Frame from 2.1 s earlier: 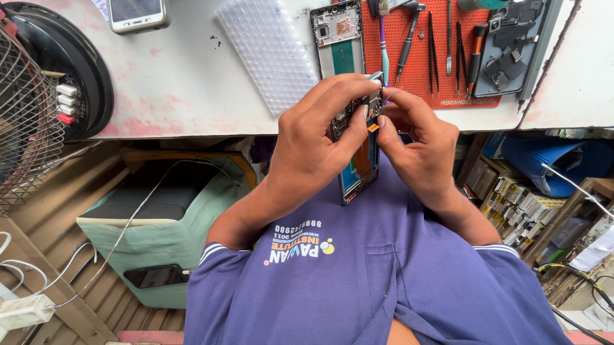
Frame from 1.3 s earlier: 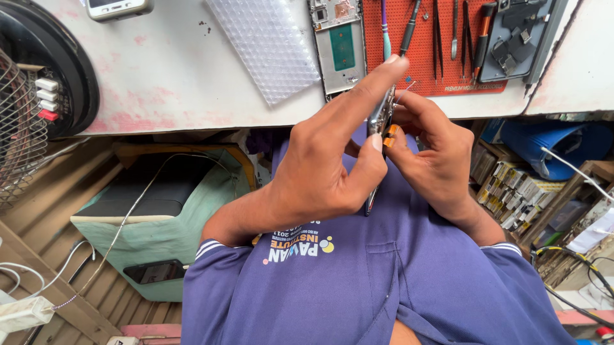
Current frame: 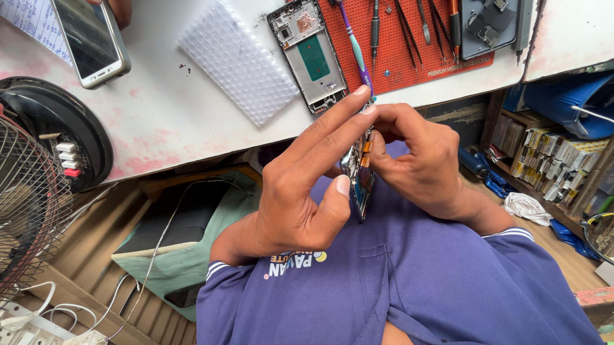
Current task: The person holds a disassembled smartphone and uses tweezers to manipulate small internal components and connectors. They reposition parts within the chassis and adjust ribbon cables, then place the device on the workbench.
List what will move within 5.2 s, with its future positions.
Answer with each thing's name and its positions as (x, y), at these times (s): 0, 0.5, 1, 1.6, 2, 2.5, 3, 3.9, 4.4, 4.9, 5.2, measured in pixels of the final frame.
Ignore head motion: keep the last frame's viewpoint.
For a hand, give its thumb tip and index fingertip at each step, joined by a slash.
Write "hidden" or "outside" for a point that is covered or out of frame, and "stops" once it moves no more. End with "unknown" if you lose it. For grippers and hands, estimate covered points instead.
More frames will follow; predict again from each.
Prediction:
open smartphone with blue interior and orange ribbon cable: (359, 165) (343, 163) (356, 162) (380, 158) (405, 151) (434, 165) (429, 163) (374, 223) (371, 224) (362, 224) (338, 226)
left hand: (341, 175)/(362, 114) (309, 172)/(337, 111) (328, 166)/(354, 105) (352, 171)/(382, 104) (385, 163)/(416, 91) (424, 184)/(454, 110) (414, 183)/(448, 111) (390, 208)/(391, 178) (380, 212)/(378, 191) (367, 221)/(362, 211) (345, 223)/(335, 214)
right hand: (369, 133)/(374, 111) (367, 134)/(361, 109) (375, 137)/(374, 102) (393, 135)/(395, 99) (410, 129)/(417, 95) (435, 129)/(441, 104) (440, 132)/(439, 104) (408, 198)/(400, 179) (397, 198)/(392, 187) (382, 204)/(379, 192) (356, 209)/(354, 197)

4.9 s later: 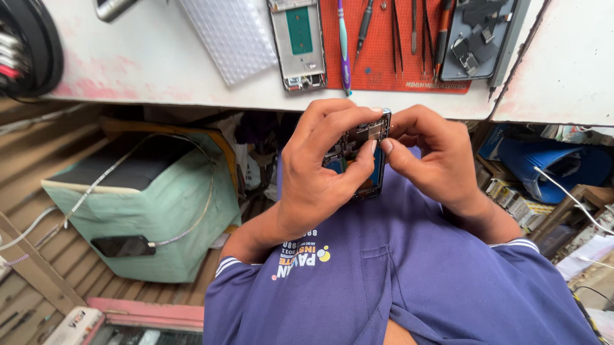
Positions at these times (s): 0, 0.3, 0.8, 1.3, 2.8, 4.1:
open smartphone with blue interior and orange ribbon cable: (357, 156) (326, 153) (299, 146) (308, 148) (275, 134) (288, 135)
left hand: (369, 145)/(370, 118) (338, 144)/(331, 118) (302, 143)/(296, 117) (309, 145)/(306, 121) (292, 102)/(291, 87) (301, 105)/(300, 85)
right hand: (385, 144)/(385, 129) (352, 143)/(354, 127) (325, 145)/(325, 128) (334, 147)/(336, 132) (310, 108)/(302, 84) (319, 109)/(324, 94)

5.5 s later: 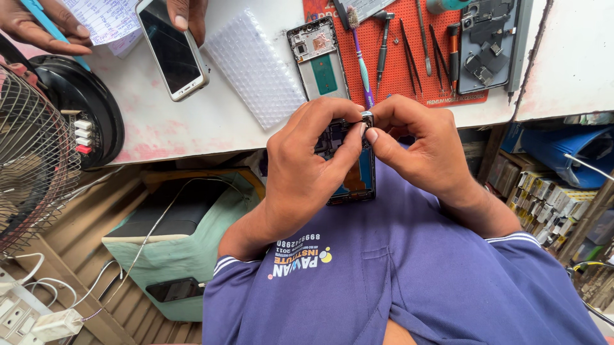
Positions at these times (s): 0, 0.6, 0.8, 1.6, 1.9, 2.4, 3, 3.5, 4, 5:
open smartphone with blue interior and orange ribbon cable: (347, 159) (347, 161) (347, 161) (353, 158) (349, 159) (344, 147) (342, 140) (341, 142) (348, 145) (320, 160)
straight black tweezers: (411, 58) (411, 58) (411, 58) (411, 58) (411, 58) (411, 58) (411, 58) (411, 58) (411, 58) (419, 93)
left hand: (357, 128)/(353, 111) (358, 132)/(354, 119) (359, 131)/(353, 120) (369, 130)/(362, 121) (359, 136)/(356, 118) (351, 112)/(344, 78) (340, 114)/(336, 80) (339, 109)/(331, 73) (344, 121)/(330, 71) (317, 115)/(322, 107)
right hand: (369, 133)/(370, 123) (372, 135)/(371, 125) (369, 135)/(370, 125) (374, 130)/(379, 126) (377, 132)/(376, 125) (367, 115)/(366, 110) (372, 113)/(362, 95) (372, 132)/(361, 95) (374, 142)/(366, 105) (412, 104)/(422, 90)

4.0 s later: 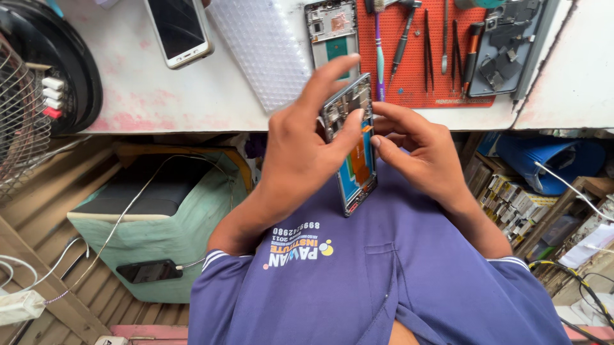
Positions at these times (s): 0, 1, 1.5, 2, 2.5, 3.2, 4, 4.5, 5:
open smartphone with blue interior and orange ribbon cable: (351, 144) (321, 156) (337, 156) (335, 157) (333, 156) (339, 153) stops
straight black tweezers: (428, 51) (431, 102) (411, 132) (407, 141) (394, 156) (391, 155) (408, 139) (415, 152) (418, 168)
left hand: (353, 121)/(344, 68) (323, 111)/(328, 102) (344, 100)/(340, 97) (340, 102)/(335, 97) (341, 101)/(335, 98) (355, 100)/(338, 79) (362, 101)/(340, 83) (344, 96)/(338, 89) (341, 95)/(340, 90)
right hand: (375, 143)/(371, 104) (415, 109)/(427, 95) (381, 131)/(395, 113) (373, 136)/(387, 118) (364, 140)/(378, 126) (366, 139)/(379, 124) (376, 130)/(388, 119) (380, 145)/(396, 133) (385, 160)/(396, 149)

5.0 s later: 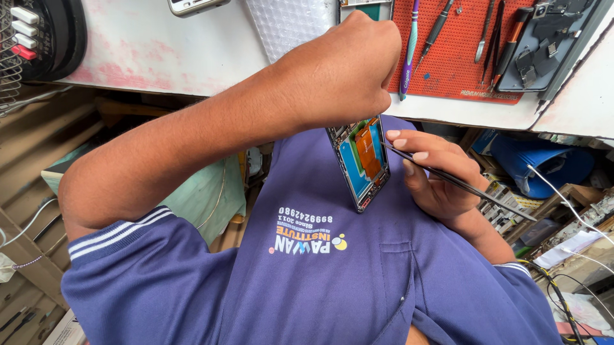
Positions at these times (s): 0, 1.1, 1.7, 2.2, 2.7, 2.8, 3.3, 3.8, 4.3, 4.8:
open smartphone with blue interior and orange ribbon cable: (358, 149) (362, 149) (363, 146) (365, 147) (366, 146) (366, 146) (366, 146) (365, 147) (370, 146) (372, 145)
straight black tweezers: (457, 181) (493, 130) (503, 130) (466, 157) (467, 150) (471, 144) (482, 121) (500, 130) (483, 149) (482, 143)
left hand: (368, 88)/(368, 82) (383, 81)/(376, 77) (382, 78)/(374, 75) (387, 73)/(379, 66) (399, 80)/(384, 63) (399, 85)/(385, 64) (399, 85)/(383, 79) (397, 91)/(387, 82) (415, 99)/(393, 71) (413, 97)/(392, 66)
right hand: (404, 162)/(419, 153) (423, 128)/(455, 108) (429, 114)/(448, 112) (416, 126)/(423, 126) (416, 121)/(423, 122) (419, 117)/(425, 120) (409, 109)/(426, 103) (437, 118)/(442, 118) (411, 126)/(428, 117) (413, 121)/(426, 112)

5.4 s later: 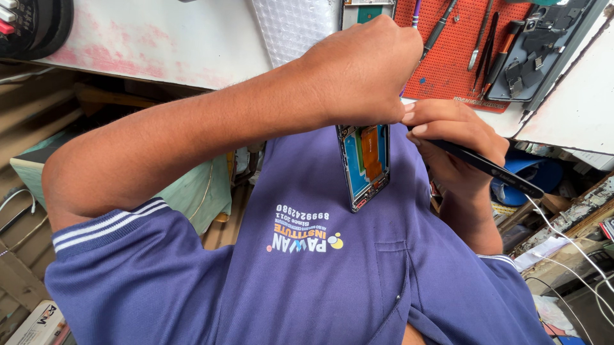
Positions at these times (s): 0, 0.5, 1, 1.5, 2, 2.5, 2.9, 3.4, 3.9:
open smartphone with blue interior and orange ribbon cable: (364, 149) (363, 151) (358, 177) (354, 208) (355, 217) (360, 217) (361, 219) stops
straight black tweezers: (472, 160) (485, 140) (460, 182) (417, 188) (428, 221) (432, 231) (433, 234) stops
left hand: (406, 108)/(388, 69) (401, 100)/(387, 91) (345, 137)/(356, 131) (325, 178)/(333, 177) (331, 191)/(336, 185) (339, 187)/(338, 185) (341, 188)/(342, 187) (345, 191)/(341, 188) (346, 193)/(340, 189)
right hand: (405, 131)/(421, 126) (432, 141)/(451, 114) (397, 164)/(420, 146) (366, 188)/(362, 174) (365, 205)/(368, 194) (372, 209)/(372, 201) (370, 211)/(372, 201) (369, 214)/(372, 203) (368, 217)/(369, 204)

